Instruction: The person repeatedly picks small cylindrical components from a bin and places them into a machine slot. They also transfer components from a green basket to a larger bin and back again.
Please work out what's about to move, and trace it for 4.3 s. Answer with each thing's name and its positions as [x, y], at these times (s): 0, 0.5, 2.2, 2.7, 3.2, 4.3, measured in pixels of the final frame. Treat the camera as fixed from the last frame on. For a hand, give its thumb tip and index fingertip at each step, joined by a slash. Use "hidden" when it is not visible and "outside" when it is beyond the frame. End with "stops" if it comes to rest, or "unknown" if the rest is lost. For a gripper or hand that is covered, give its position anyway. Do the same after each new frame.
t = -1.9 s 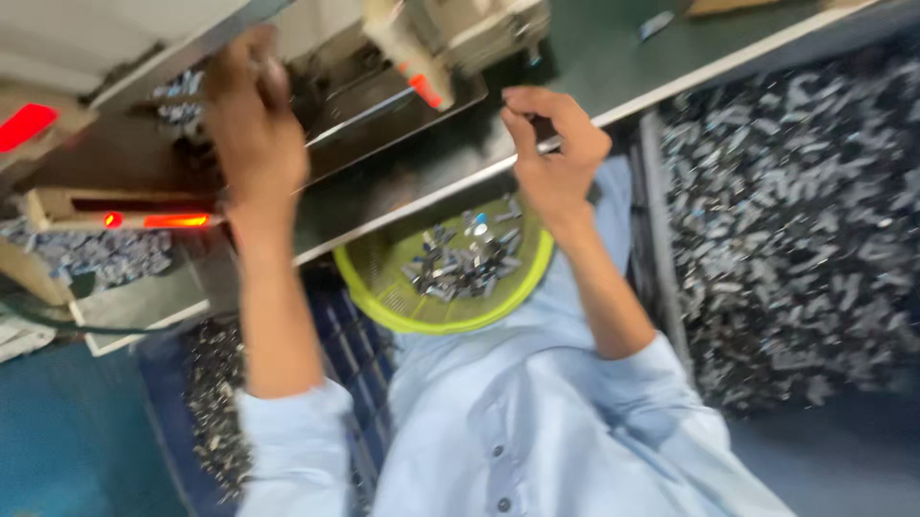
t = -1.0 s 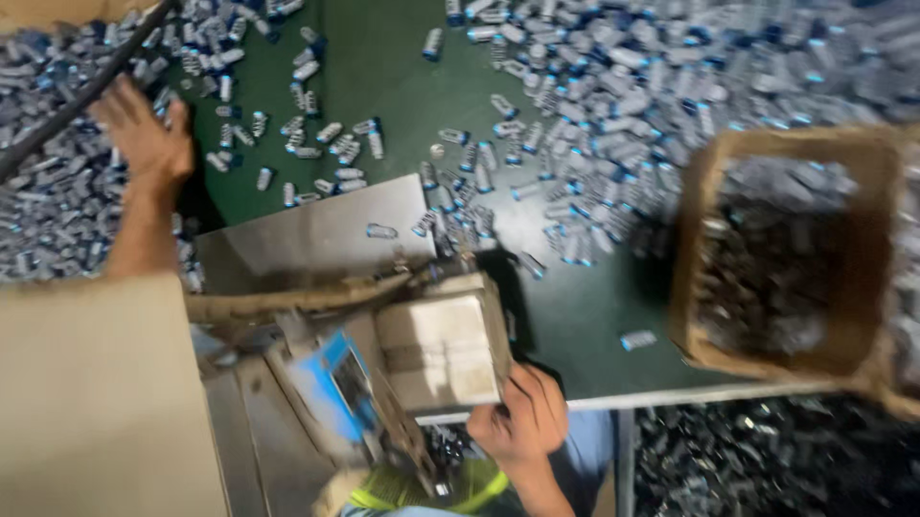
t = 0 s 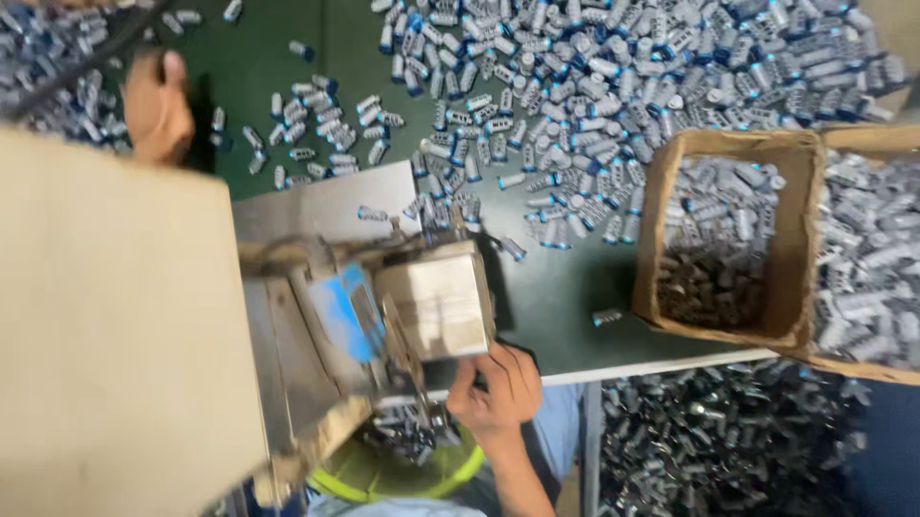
pile of blue-capped gray cylinders: [323, 122] [467, 88] [518, 79] [561, 59] [538, 72] hidden
left hand: [283, 52]/[258, 42] [431, 14]/[403, 5] [266, 31]/outside outside outside [640, 453]/[661, 431]
right hand: [470, 353]/[478, 356] [470, 360]/[477, 361] [477, 354]/[480, 362] [475, 358]/[478, 365] [485, 358]/[488, 367] outside

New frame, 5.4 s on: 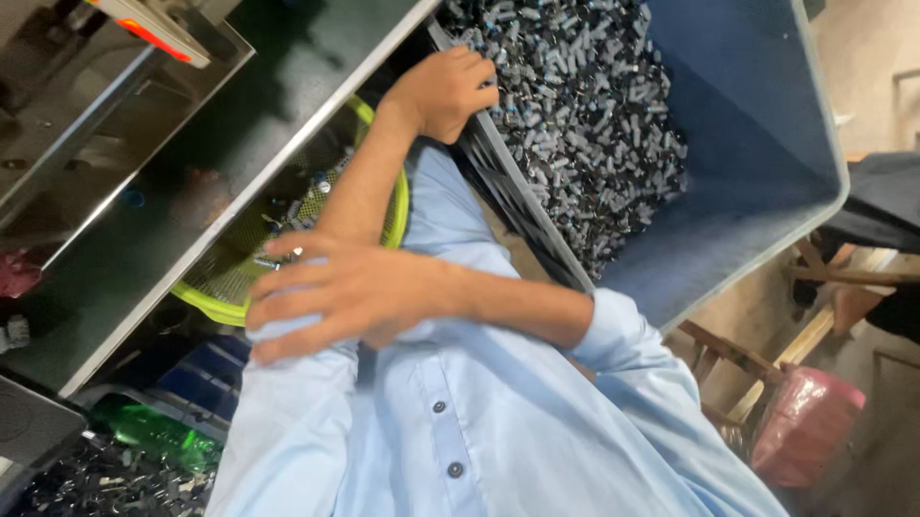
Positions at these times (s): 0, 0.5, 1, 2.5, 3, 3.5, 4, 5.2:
left hand: [470, 117]/[477, 104] [467, 115]/[481, 99] [593, 237]/[709, 195] [344, 315]/[341, 288] [322, 334]/[325, 302] [482, 195]/[515, 174] [605, 150]/[662, 106] [595, 157]/[618, 136]
right hand: [333, 330]/[257, 353] [339, 356]/[244, 345] [562, 29]/[580, 28] [556, 234]/[581, 220] [585, 233]/[635, 210] [609, 152]/[683, 129] [592, 163]/[667, 114] [576, 174]/[619, 148]

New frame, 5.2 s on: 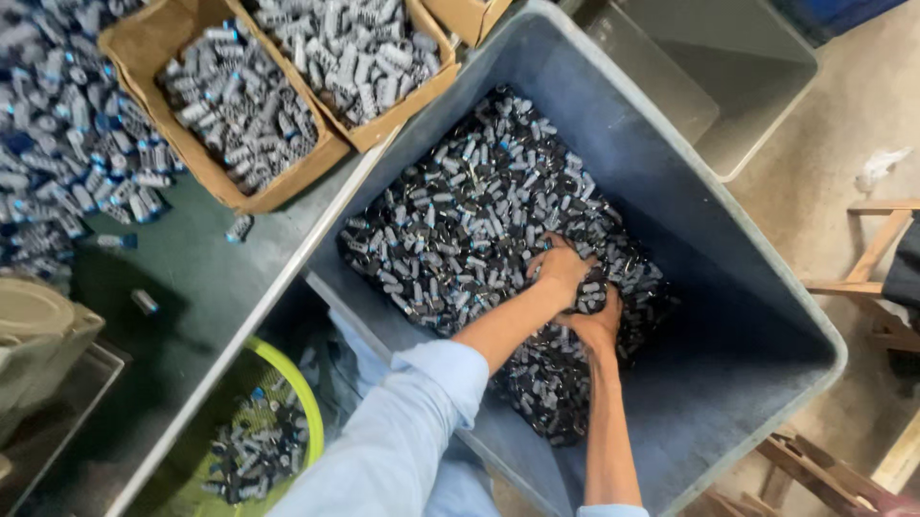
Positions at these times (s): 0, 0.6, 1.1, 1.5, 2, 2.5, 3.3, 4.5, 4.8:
green plastic basket: [244, 438] [244, 438] [244, 438] [244, 438] [244, 438] [244, 438] [210, 467] [215, 462] [215, 462]
handful of lock cylinders with keys: [586, 290] [582, 294] [584, 334] [577, 360] [314, 507] [233, 458] [235, 445] hidden hidden
left hand: [567, 283]/[592, 256] [553, 296]/[584, 267] [540, 344]/[580, 302] [548, 344]/[593, 305] outside/[269, 491] [259, 498]/[170, 455] outside/[308, 497] [477, 308]/[511, 253] [483, 291]/[507, 251]
right hand: [545, 310]/[594, 269] [549, 323]/[586, 275] [542, 371]/[585, 323] [528, 410]/[601, 350] outside/[333, 489] [246, 494]/[226, 395] [308, 399]/[299, 347] [467, 346]/[526, 253] [461, 333]/[520, 255]

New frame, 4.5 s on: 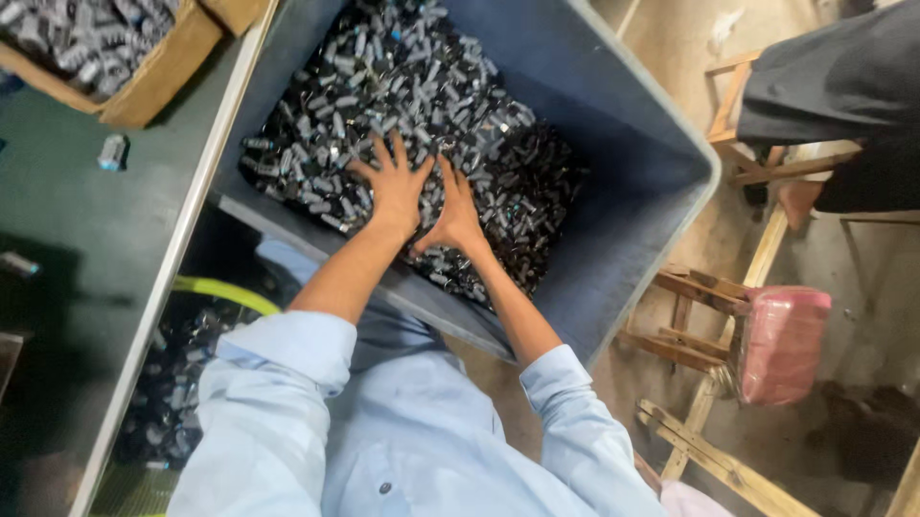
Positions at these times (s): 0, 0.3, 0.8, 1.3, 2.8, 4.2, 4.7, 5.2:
green plastic basket: [180, 381] [180, 381] [180, 381] [180, 381] [180, 381] [207, 400] [146, 494] [146, 494]
handful of lock cylinders with keys: [425, 201] [423, 199] [415, 194] [422, 194] [490, 226] [194, 416] hidden hidden
left hand: [407, 220]/[426, 156] [408, 201]/[422, 156] [402, 182]/[405, 165] [399, 196]/[406, 174] [505, 248]/[498, 209] [171, 503]/[119, 495] outside outside
right hand: [408, 254]/[442, 147] [398, 245]/[436, 152] [394, 229]/[428, 158] [397, 228]/[421, 166] [473, 297]/[486, 217] [253, 266]/[248, 287] [214, 361]/[188, 327] [158, 477]/[117, 501]

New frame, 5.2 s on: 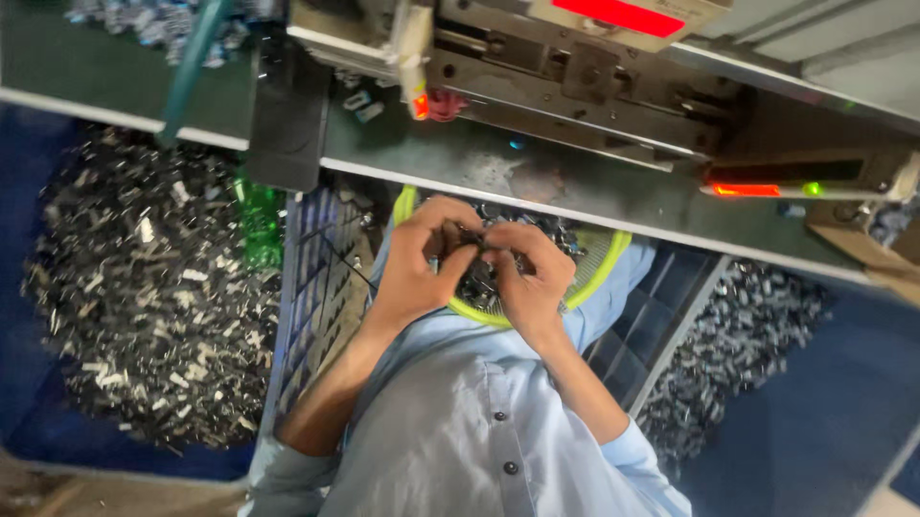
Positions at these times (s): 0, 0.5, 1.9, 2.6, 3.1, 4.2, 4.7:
gray lock cylinder with blue cap: [480, 240] [570, 218] hidden hidden hidden hidden hidden
gray lock cylinder with blue cap: hidden hidden [486, 245] [610, 81] hidden hidden hidden
small black-headed keys: [457, 237] [443, 245] [456, 274] hidden hidden hidden hidden
small black-headed keys: hidden hidden hidden hidden hidden [468, 242] [433, 262]
left hand: [472, 250]/[471, 225] [445, 251]/[441, 241] [445, 269]/[441, 258] [201, 310]/[186, 302] [448, 263]/[466, 242] [466, 246]/[478, 230] [440, 241]/[445, 252]
right hand: [498, 252]/[500, 238] [562, 225]/[599, 202] [494, 249]/[515, 231] [628, 66]/[634, 62] [527, 245]/[525, 242] [595, 170]/[620, 174] [606, 179]/[589, 157]

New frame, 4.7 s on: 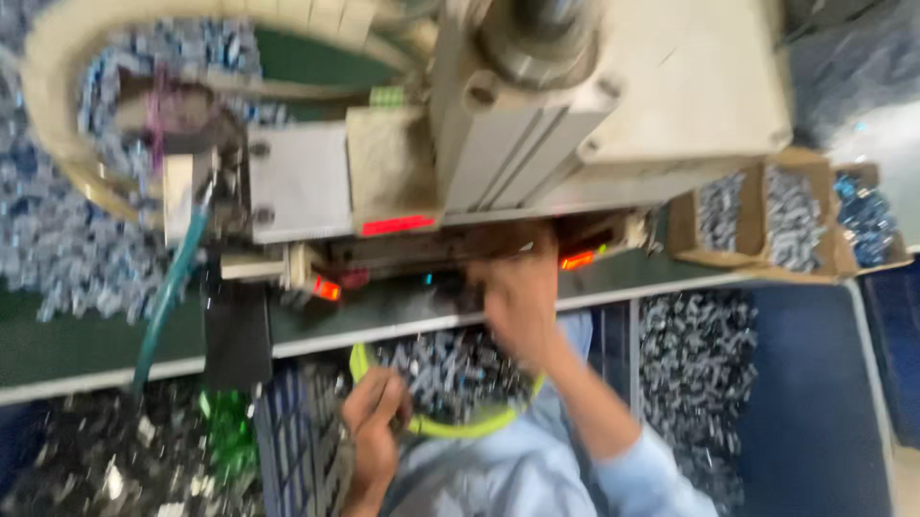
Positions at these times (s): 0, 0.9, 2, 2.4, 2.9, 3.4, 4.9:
gray lock cylinder with blue cap: hidden hidden hidden [432, 351] [464, 372] [482, 345] hidden
small black-headed keys: [395, 402] [408, 387] hidden hidden [426, 386] [424, 386] [427, 373]
left hand: [395, 381]/[404, 389] [422, 394]/[415, 384] [427, 358]/[430, 344] [424, 359]/[422, 344] [449, 382]/[442, 365] [435, 388]/[431, 377] [445, 374]/[440, 366]
right hand: [497, 285]/[477, 275] [438, 367]/[452, 351] [482, 353]/[472, 345] [437, 359]/[433, 337] [476, 373]/[481, 356] [479, 339]/[498, 328] [473, 371]/[479, 351]

